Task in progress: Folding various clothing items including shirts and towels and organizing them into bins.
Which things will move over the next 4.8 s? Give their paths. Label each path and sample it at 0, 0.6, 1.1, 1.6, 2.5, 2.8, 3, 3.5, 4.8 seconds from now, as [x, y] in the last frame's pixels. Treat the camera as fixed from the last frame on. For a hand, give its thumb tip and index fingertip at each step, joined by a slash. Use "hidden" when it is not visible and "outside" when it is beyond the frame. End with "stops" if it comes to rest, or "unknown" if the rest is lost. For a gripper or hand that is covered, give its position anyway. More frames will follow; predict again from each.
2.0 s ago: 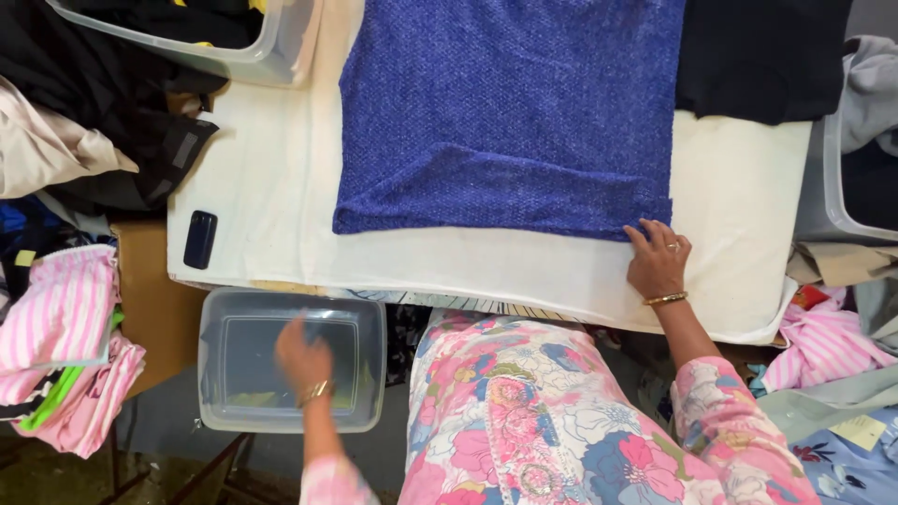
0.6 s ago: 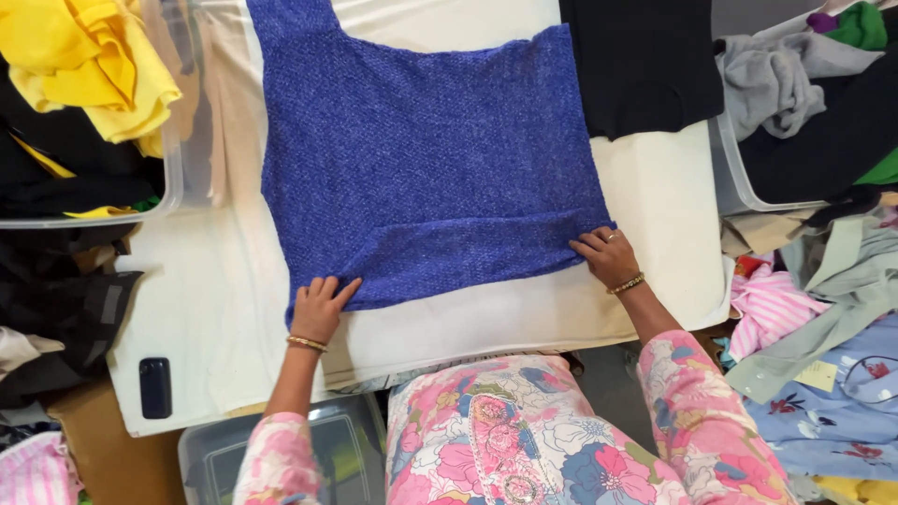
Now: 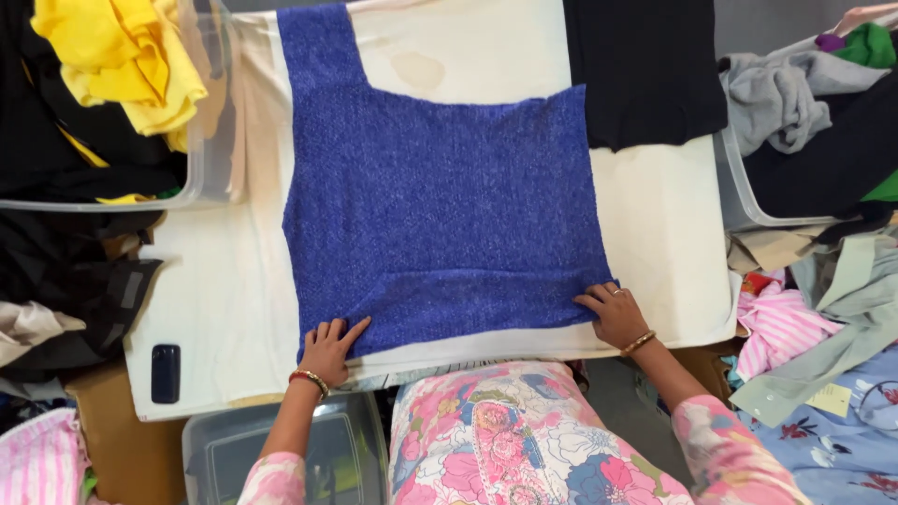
blue knit sweater: [438, 210] [451, 215] [438, 219] [436, 265] [423, 252] [432, 258] [439, 261] [441, 269] [432, 266]
left hand: [342, 358]/[368, 315] [322, 136]/[302, 115] [306, 151]/[306, 145] [311, 253]/[307, 246] [309, 245]/[296, 232] [322, 183]/[313, 172] [314, 141]/[291, 131] [411, 183]/[405, 163] [304, 267]/[321, 260]
right hand: [598, 314]/[578, 297] [571, 119]/[555, 100] [581, 143]/[576, 135] [599, 229]/[595, 221] [533, 243]/[533, 220] [509, 261]/[513, 234] [516, 264]/[519, 240] [516, 271]/[516, 248] [551, 313]/[558, 298]

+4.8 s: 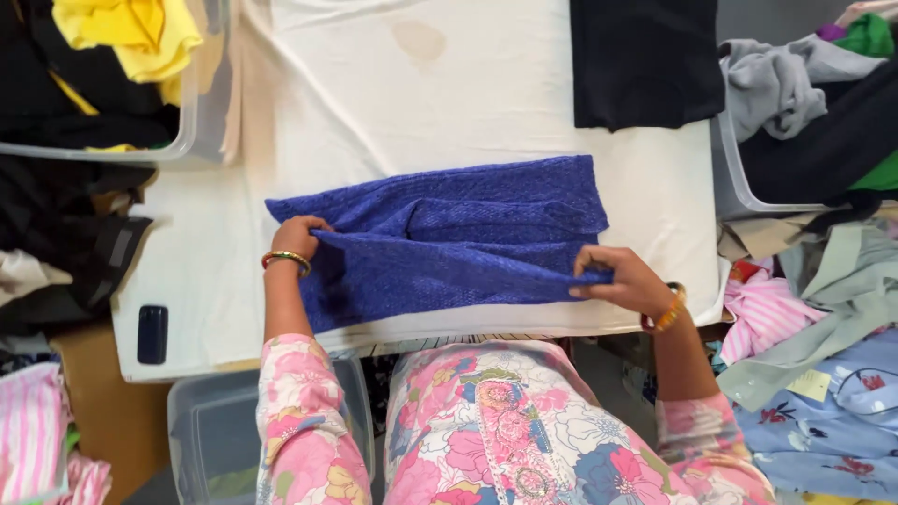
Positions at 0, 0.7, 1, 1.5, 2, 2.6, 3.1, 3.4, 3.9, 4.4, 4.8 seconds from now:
left hand: [312, 235]/[330, 229] [308, 239]/[319, 225] [340, 238]/[349, 208] [381, 251]/[387, 227] [368, 263]/[383, 232] [302, 253]/[304, 239] [289, 220]/[302, 212] [304, 215]/[312, 200] [386, 249]/[396, 243] [419, 227]/[415, 204] [420, 237]/[407, 205]
right hand: [574, 296]/[581, 281] [571, 200]/[574, 184] [574, 192]/[599, 162] [593, 224]/[582, 214] [529, 207]/[509, 192] [535, 230]/[544, 213] [550, 211]/[560, 198] [565, 198]/[572, 173] [578, 192]/[588, 167] [527, 203]/[530, 180] [513, 222]/[519, 187]

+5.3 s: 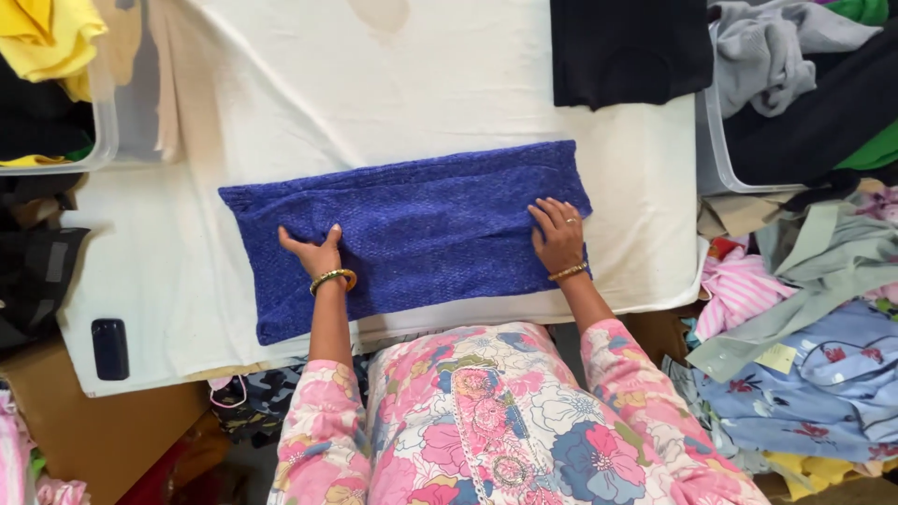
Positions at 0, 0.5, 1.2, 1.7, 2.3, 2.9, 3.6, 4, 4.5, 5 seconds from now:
left hand: [338, 230]/[281, 227] [328, 236]/[271, 214] [277, 237]/[264, 201] [278, 255]/[270, 230] [344, 276]/[334, 262] [335, 278]/[338, 265] [300, 285]/[286, 267] [485, 266]/[499, 250] [540, 234]/[545, 222] [526, 241]/[540, 220]
right hand: [537, 227]/[531, 207] [535, 226]/[527, 219] [542, 223]/[530, 216] [548, 227]/[537, 212] [530, 249]/[535, 234] [561, 251]/[561, 243] [553, 237]/[561, 227] [574, 240]/[608, 210] [564, 237]/[590, 206] [546, 235]/[571, 198]

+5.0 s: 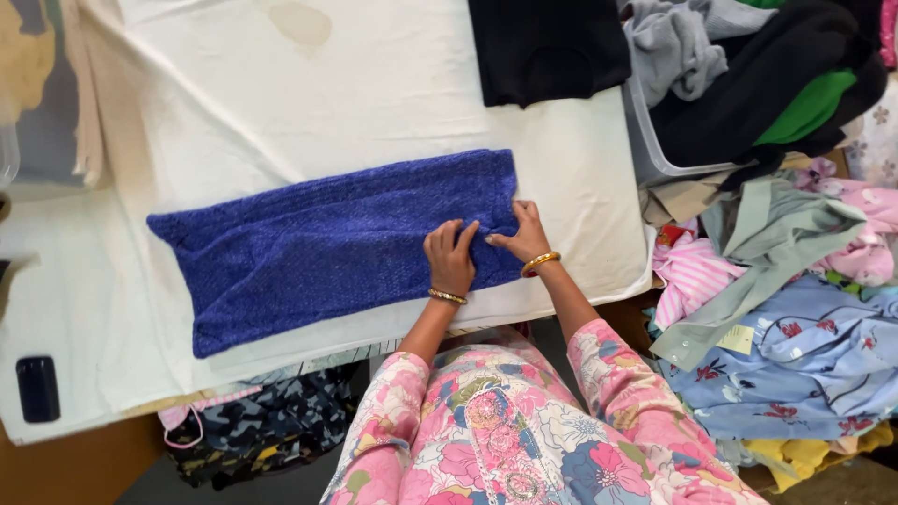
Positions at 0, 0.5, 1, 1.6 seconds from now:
blue knit sweater: [347, 245] [318, 253] [273, 255] [259, 265]
left hand: [466, 248]/[476, 227] [398, 241]/[409, 219] [268, 268]/[291, 241] [200, 327]/[210, 293]
right hand: [488, 241]/[509, 203] [412, 254]/[419, 206] [306, 303]/[269, 256] [243, 323]/[201, 295]

